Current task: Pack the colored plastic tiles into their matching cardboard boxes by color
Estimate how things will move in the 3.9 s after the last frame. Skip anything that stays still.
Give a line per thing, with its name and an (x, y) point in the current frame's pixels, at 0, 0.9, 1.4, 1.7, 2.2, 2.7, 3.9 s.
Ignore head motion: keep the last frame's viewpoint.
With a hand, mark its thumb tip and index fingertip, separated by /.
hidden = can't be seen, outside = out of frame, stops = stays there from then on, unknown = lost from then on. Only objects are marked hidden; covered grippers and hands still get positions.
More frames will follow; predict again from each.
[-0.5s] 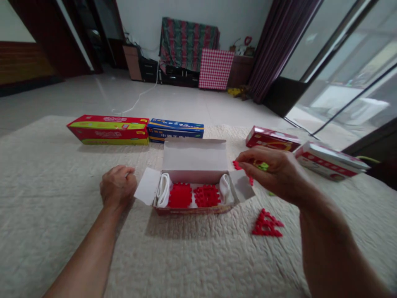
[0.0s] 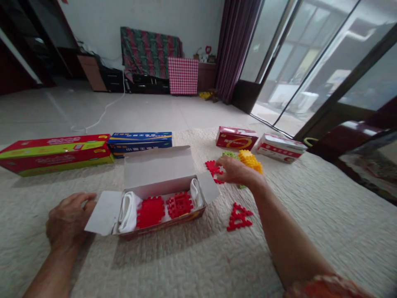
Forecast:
red square frame tile: (217, 173) (227, 160) (185, 196) (181, 203) stops
small red tile: (210, 166) (210, 166) (210, 166) (210, 166) (211, 166) (219, 178) (162, 204)
right hand: (219, 176)/(215, 170) (221, 168)/(224, 160) (190, 204)/(182, 192) (199, 186)/(196, 173) (220, 169)/(207, 161) (216, 187)/(211, 179) (160, 207)/(165, 212)

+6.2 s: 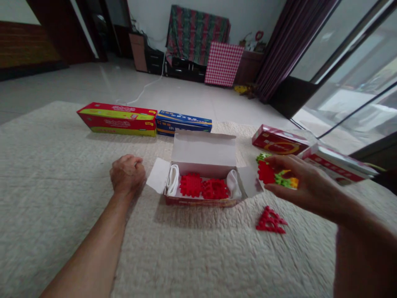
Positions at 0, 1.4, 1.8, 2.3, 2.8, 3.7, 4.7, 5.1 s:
small red tile: (266, 172) (192, 183) (192, 183) (192, 183) (192, 183) hidden hidden hidden
red triangular tiles: (270, 221) (270, 221) (271, 223) (264, 221) (249, 183) (204, 177) (228, 159) (220, 178)
right hand: (264, 182)/(260, 165) (284, 235)/(267, 211) (279, 232)/(265, 220) (269, 228)/(259, 219) (255, 193)/(247, 181) (209, 182)/(201, 175) (223, 168)/(220, 161) (220, 181)/(218, 179)

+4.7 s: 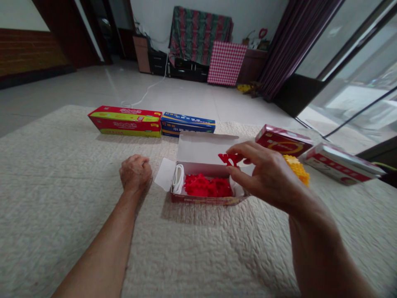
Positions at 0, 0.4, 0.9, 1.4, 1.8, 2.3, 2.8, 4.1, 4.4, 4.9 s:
red triangular tiles: (231, 159) (223, 177) (221, 185) (221, 185) (221, 185) (221, 185) (221, 185) hidden hidden hidden
left hand: (144, 164)/(148, 161) (144, 164)/(148, 162) (144, 164)/(148, 162) (148, 164)/(150, 161) (168, 172)/(171, 171) (182, 174)/(181, 155) (187, 172)/(188, 156) (176, 170)/(185, 153) (177, 173)/(186, 164) (178, 177)/(182, 168)
right hand: (226, 168)/(223, 161) (224, 180)/(221, 179) (236, 170)/(231, 166) (270, 176)/(260, 168) (267, 188)/(251, 172) (246, 187)/(239, 180) (239, 179)/(240, 154) (235, 177)/(237, 168) (235, 178)/(236, 169) (233, 182)/(234, 168)

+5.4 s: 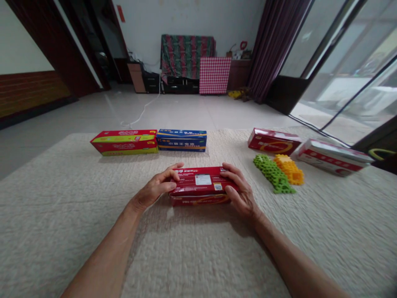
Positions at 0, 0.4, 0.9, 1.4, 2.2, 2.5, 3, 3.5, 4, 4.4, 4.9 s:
red cardboard box with yellow swoosh: (202, 185) (201, 186) (199, 186) (219, 169) (226, 141) stops
red cardboard box with yellow swoosh: (274, 142) (274, 142) (274, 142) (274, 142) (274, 142) (274, 142) (274, 141) (276, 140) (260, 157) (222, 201) (226, 202)
left hand: (175, 185)/(176, 183) (175, 189)/(179, 182) (170, 176)/(174, 168) (176, 181)/(174, 186) (176, 178)/(174, 185) (173, 179)/(172, 184) (171, 181)/(170, 182) (174, 180)/(172, 183) (178, 178)/(177, 177) (202, 205)/(199, 189) (210, 217)/(210, 201)
right hand: (226, 187)/(220, 175) (225, 190)/(220, 180) (206, 200)/(200, 193) (219, 178)/(214, 170) (228, 148)/(225, 139) (229, 146)/(227, 137) (271, 144)/(269, 139) (276, 139)/(274, 140) (267, 161)/(263, 167) (224, 213)/(221, 218) (242, 210)/(237, 208)

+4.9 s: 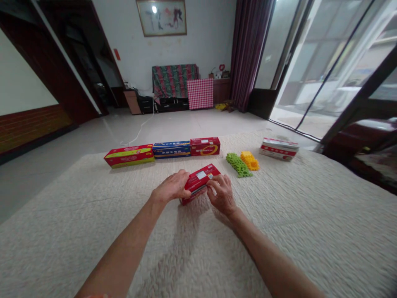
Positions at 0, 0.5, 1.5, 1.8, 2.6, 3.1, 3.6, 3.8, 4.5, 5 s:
red cardboard box with yellow swoosh: (200, 184) (202, 182) (196, 180) (195, 180) (198, 173) stops
left hand: (188, 192)/(189, 184) (185, 187)/(192, 180) (180, 165)/(180, 163) (177, 160)/(180, 160) (182, 159)/(180, 151) (191, 168)/(188, 167) (176, 171)/(183, 165) stops
right hand: (210, 187)/(207, 186) (207, 188)/(204, 189) (208, 185)/(206, 187) (209, 172)/(210, 167) (220, 165)/(216, 166) (219, 167)/(218, 168) (220, 169)/(219, 166) (221, 167)/(220, 167) stops

